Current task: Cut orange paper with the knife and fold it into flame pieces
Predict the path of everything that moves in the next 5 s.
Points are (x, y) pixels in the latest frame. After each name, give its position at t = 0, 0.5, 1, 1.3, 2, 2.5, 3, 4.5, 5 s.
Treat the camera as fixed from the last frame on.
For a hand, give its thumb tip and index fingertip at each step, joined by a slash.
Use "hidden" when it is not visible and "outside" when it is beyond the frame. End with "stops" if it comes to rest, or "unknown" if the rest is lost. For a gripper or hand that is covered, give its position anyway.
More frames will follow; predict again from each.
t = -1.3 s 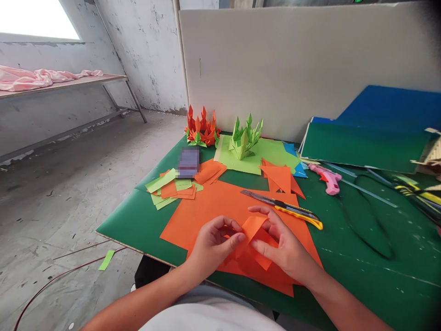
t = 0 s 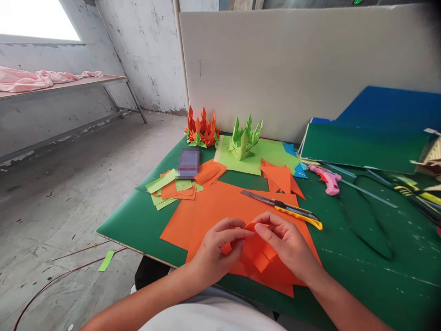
folded orange paper: (255, 246) (257, 248) (258, 246) (258, 247) (259, 255) (260, 252) (252, 231) (246, 261) (245, 264)
left hand: (240, 242)/(257, 238) (241, 241)/(258, 238) (241, 240)/(256, 235) (241, 241)/(256, 236) (244, 248)/(263, 242) (243, 244)/(259, 237) (242, 236)/(249, 220) (251, 245)/(248, 236) (254, 248)/(246, 246)
right hand: (255, 224)/(252, 227) (257, 224)/(254, 229) (260, 222)/(259, 228) (259, 222)/(256, 225) (256, 229)/(257, 236) (258, 223)/(259, 228) (282, 212)/(266, 202) (254, 237)/(252, 238) (250, 237)/(252, 240)

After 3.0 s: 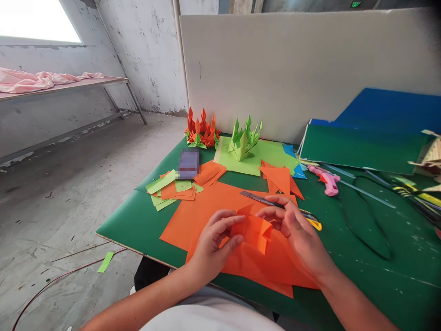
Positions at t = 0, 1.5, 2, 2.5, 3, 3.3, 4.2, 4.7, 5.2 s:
folded orange paper: (251, 232) (245, 262) (244, 264) (244, 264) (242, 266) (242, 267) (241, 265) (246, 254) (251, 251)
left hand: (241, 237)/(248, 221) (251, 245)/(247, 236) (253, 249)/(245, 247) (248, 246)/(244, 252) (244, 247)/(244, 252) (241, 245)/(239, 251) (242, 244)/(240, 248) (241, 244)/(241, 239) (246, 243)/(244, 239)
right hand: (281, 212)/(265, 203) (253, 237)/(251, 238) (249, 237)/(251, 241) (251, 239)/(249, 240) (250, 241)/(247, 243) (250, 240)/(248, 239) (248, 242)/(248, 241) (256, 233)/(255, 237) (251, 231)/(256, 230)

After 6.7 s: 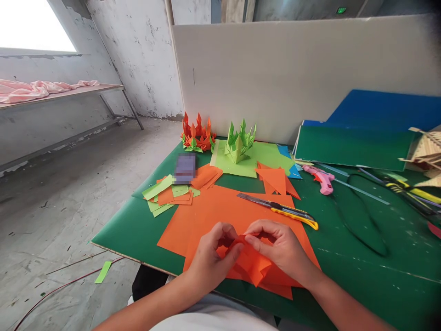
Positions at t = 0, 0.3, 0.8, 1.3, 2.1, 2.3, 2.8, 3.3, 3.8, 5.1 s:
folded orange paper: (251, 260) (250, 263) (252, 259) (254, 254) (262, 246) (263, 249) (258, 257) (240, 227) (243, 230) (247, 241)
left hand: (240, 243)/(235, 241) (244, 241)/(239, 248) (242, 241)/(235, 251) (243, 243)/(234, 250) (245, 248)/(239, 249) (243, 252)/(242, 253) (253, 241)/(238, 252) (237, 222)/(225, 219) (238, 226)/(237, 218) (243, 235)/(253, 232)
right hand: (246, 236)/(248, 242) (245, 239)/(248, 246) (248, 235)/(249, 240) (252, 229)/(253, 234) (262, 218)/(262, 226) (262, 221)/(260, 226) (254, 232)/(254, 239) (256, 243)/(249, 231) (259, 235)/(252, 233) (255, 229)/(254, 231)

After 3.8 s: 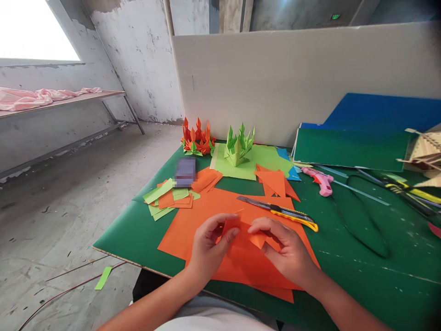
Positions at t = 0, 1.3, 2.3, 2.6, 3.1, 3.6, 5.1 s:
folded orange paper: (243, 233) (247, 244) (244, 243) (245, 242) (244, 242) stops
left hand: (238, 229)/(237, 221) (242, 238)/(252, 235) (239, 237)/(234, 230) (241, 239)/(237, 230) (236, 239)/(232, 234) (236, 242)/(235, 241) (231, 236)/(227, 227)
right hand: (259, 238)/(251, 236) (254, 231)/(254, 234) (252, 233)/(251, 234) (253, 233)/(252, 234) (248, 240)/(245, 236) (250, 242)/(246, 236) (259, 257)/(244, 225)

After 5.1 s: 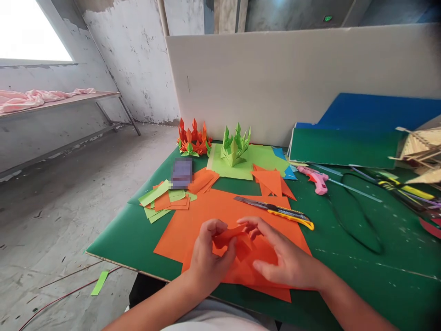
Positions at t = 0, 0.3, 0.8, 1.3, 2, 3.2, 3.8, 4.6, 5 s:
folded orange paper: (238, 243) (239, 244) (238, 245) (237, 243) (231, 230) (230, 231) (231, 235) stops
left hand: (228, 237)/(224, 229) (233, 242)/(228, 235) (234, 245)/(231, 238) (234, 240)/(230, 231) (229, 225)/(215, 221) (233, 227)/(233, 225) (235, 227)/(242, 239) (238, 229)/(239, 244) (237, 229)/(237, 241)
right hand: (256, 258)/(241, 226) (248, 243)/(244, 238) (246, 238)/(244, 235) (245, 237)/(243, 237) (245, 241)/(243, 227) (247, 241)/(242, 235) (253, 243)/(241, 241) (247, 247)/(240, 247) (248, 250)/(243, 254)

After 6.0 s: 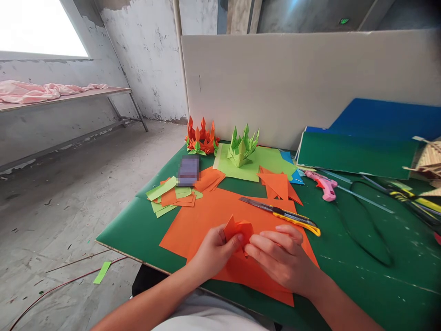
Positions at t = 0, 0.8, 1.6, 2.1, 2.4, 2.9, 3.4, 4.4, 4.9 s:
folded orange paper: (240, 233) (241, 236) (240, 235) (240, 236) (236, 232) (252, 250) (250, 254) (252, 257) (251, 259)
left hand: (250, 234)/(245, 244) (250, 237)/(245, 242) (244, 232)/(235, 235) (245, 231)/(233, 230) (242, 231)/(229, 227) (253, 259)/(250, 239) (251, 241)/(253, 235) (251, 240)/(250, 243) (250, 240)/(246, 249)
right hand: (252, 248)/(247, 251) (252, 246)/(249, 247) (254, 233)/(250, 239) (253, 234)/(248, 243) (247, 244)/(247, 231) (256, 235)/(252, 228) (256, 238)/(252, 236) (256, 245)/(254, 240) (258, 246)/(253, 243)

